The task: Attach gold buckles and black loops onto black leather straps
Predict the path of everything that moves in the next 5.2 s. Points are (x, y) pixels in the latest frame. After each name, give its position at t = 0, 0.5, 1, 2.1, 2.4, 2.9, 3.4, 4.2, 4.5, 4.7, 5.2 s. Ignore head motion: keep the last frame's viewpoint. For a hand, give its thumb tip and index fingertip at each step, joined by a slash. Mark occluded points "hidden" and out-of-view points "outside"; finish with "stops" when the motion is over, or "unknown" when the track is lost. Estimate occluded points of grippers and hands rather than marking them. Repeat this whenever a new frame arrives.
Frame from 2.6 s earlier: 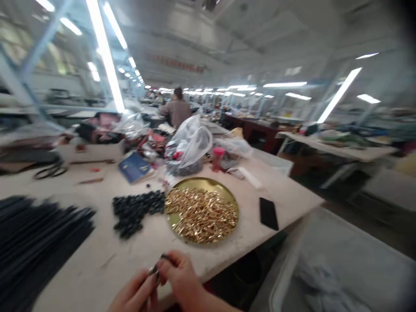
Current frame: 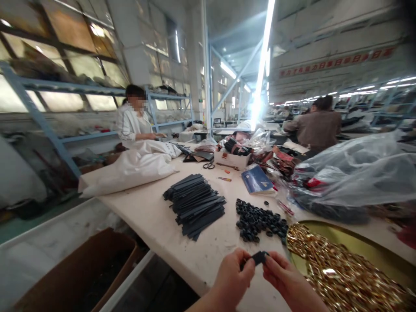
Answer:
black leather strap: (257, 258) (261, 261) (265, 264) (273, 299) (266, 281) (254, 272) (263, 278) (238, 262) (254, 263) stops
black leather strap: hidden hidden hidden hidden hidden hidden hidden hidden hidden (223, 229) (240, 284)
gold buckle: hidden hidden (257, 274) outside (283, 297) (275, 292) (284, 298) (264, 273) stops

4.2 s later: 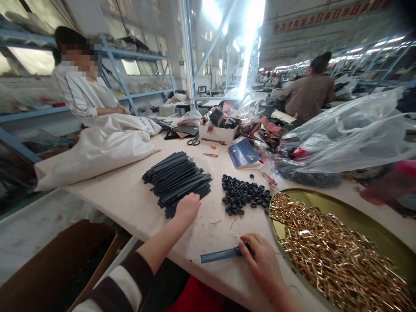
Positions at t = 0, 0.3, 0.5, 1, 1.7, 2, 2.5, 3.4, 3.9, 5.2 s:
black leather strap: (222, 255) (206, 252) stops
black leather strap: hidden hidden (208, 211) (225, 268) (251, 262) (251, 265) (254, 261) (264, 257) (251, 243) (253, 268)
gold buckle: hidden hidden hidden hidden hidden hidden hidden hidden (261, 246) (260, 263)
small black loop: hidden hidden hidden (251, 216) (262, 255) (263, 262) (257, 260) hidden hidden hidden
left hand: (204, 206)/(202, 205) (196, 201)/(196, 200) (211, 207)/(209, 208) (238, 253)/(237, 248) (246, 267)/(244, 278) (244, 268)/(242, 279) (253, 265)/(251, 278) (259, 264)/(258, 275) (262, 252)/(257, 253) (254, 274)/(256, 282)
right hand: (241, 243)/(241, 241) (255, 225)/(252, 222) (256, 206)/(254, 204) (257, 223)/(250, 220) (265, 258)/(260, 249) (266, 263)/(261, 255) (258, 265)/(255, 258) (294, 229)/(295, 233) (263, 245)/(256, 253) (264, 263)/(259, 253)

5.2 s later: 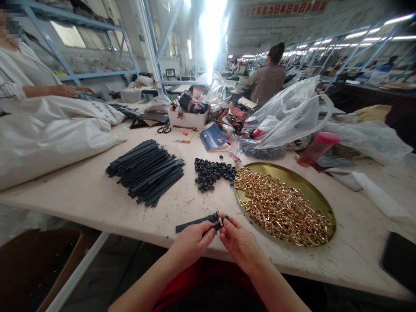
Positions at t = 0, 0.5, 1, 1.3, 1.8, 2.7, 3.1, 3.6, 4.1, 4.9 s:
black leather strap: (215, 227) (221, 229) (221, 225) (213, 210) (214, 206) (212, 223) (212, 224) (210, 225) (217, 238) (217, 245)
gold buckle: (221, 222) (216, 233) (214, 228) hidden hidden hidden (212, 220) (225, 218) (227, 231) hidden
small black loop: hidden hidden hidden hidden hidden (216, 221) (219, 225) (216, 225) (217, 237) (217, 246)
left hand: (215, 231)/(218, 237) (216, 235)/(215, 243) (217, 232)/(211, 239) (210, 212)/(213, 216) (211, 207)/(211, 212) (213, 227)/(215, 224) (211, 225)/(210, 220) (213, 228)/(212, 227) (219, 247)/(219, 240) (216, 250)/(216, 258)
right hand: (223, 221)/(221, 216) (221, 229)/(218, 233) (216, 229)/(217, 234) (227, 188)/(226, 188) (232, 188)/(231, 190) (218, 223)/(216, 220) (218, 219)/(214, 221) (217, 216)/(223, 224) (219, 233)/(221, 234) (220, 242)/(221, 245)

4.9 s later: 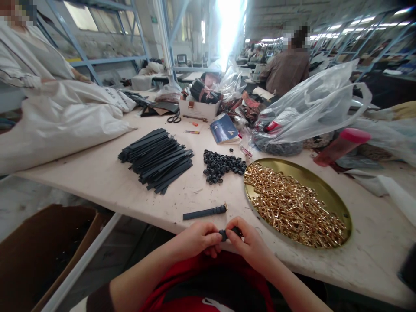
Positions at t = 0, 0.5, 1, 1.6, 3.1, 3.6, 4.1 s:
black leather strap: (224, 234) (212, 212) (207, 205) (190, 224) stops
black leather strap: hidden hidden hidden (190, 172) (225, 198) (234, 202) (232, 202)
small black loop: (223, 235) hidden hidden (221, 212) hidden hidden hidden
left hand: (223, 239)/(223, 246) (213, 217)/(210, 222) (205, 203)/(200, 211) (191, 175)/(192, 175) (222, 200)/(222, 209) (231, 205)/(230, 214) (230, 206)/(231, 214)
right hand: (228, 232)/(227, 235) (219, 209)/(219, 213) (209, 197)/(208, 202) (224, 182)/(221, 181) (259, 184)/(260, 185) (260, 185)/(260, 188) (256, 184)/(254, 190)

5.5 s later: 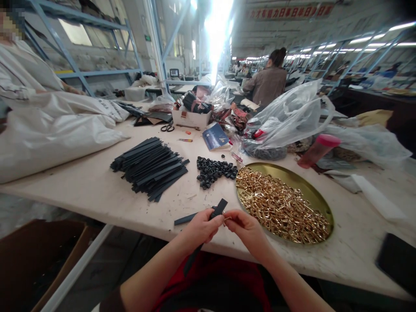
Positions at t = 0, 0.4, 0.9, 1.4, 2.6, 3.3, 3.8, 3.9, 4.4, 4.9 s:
black leather strap: (214, 217) (220, 228) (221, 223) (220, 223) (223, 223) (209, 198) (213, 197) (215, 200) (218, 214) (220, 217)
gold buckle: (225, 218) (222, 224) (216, 227) (213, 224) (216, 223) hidden hidden hidden hidden (219, 213)
small black loop: hidden hidden hidden hidden hidden (231, 176) (219, 194) (221, 197) (221, 213) (225, 219)
left hand: (223, 215)/(221, 222) (222, 232)/(224, 239) (220, 227)/(219, 237) (217, 228)/(213, 240) (221, 227)/(214, 236) (209, 198)/(206, 209) (215, 195)/(213, 206) (216, 201)/(214, 211) (216, 219)/(222, 217) (218, 220)/(215, 215)
right hand: (226, 220)/(225, 216) (225, 224)/(224, 222) (225, 219)/(223, 229) (219, 227)/(217, 228) (223, 225)/(224, 228) (233, 175)/(232, 176) (217, 191)/(217, 199) (220, 193)/(218, 202) (223, 210)/(222, 214) (228, 211)/(227, 219)

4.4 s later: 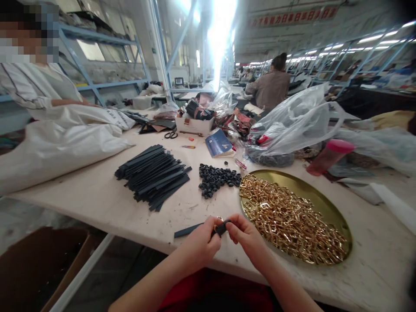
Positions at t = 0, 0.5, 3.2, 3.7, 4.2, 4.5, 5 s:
black leather strap: (189, 230) (189, 230) hidden (172, 226) hidden hidden hidden
black leather strap: (219, 229) (221, 233) hidden (177, 225) hidden hidden hidden
small black loop: (222, 228) (227, 235) hidden hidden hidden hidden hidden
left hand: (217, 235)/(224, 233) (219, 236)/(216, 230) unknown

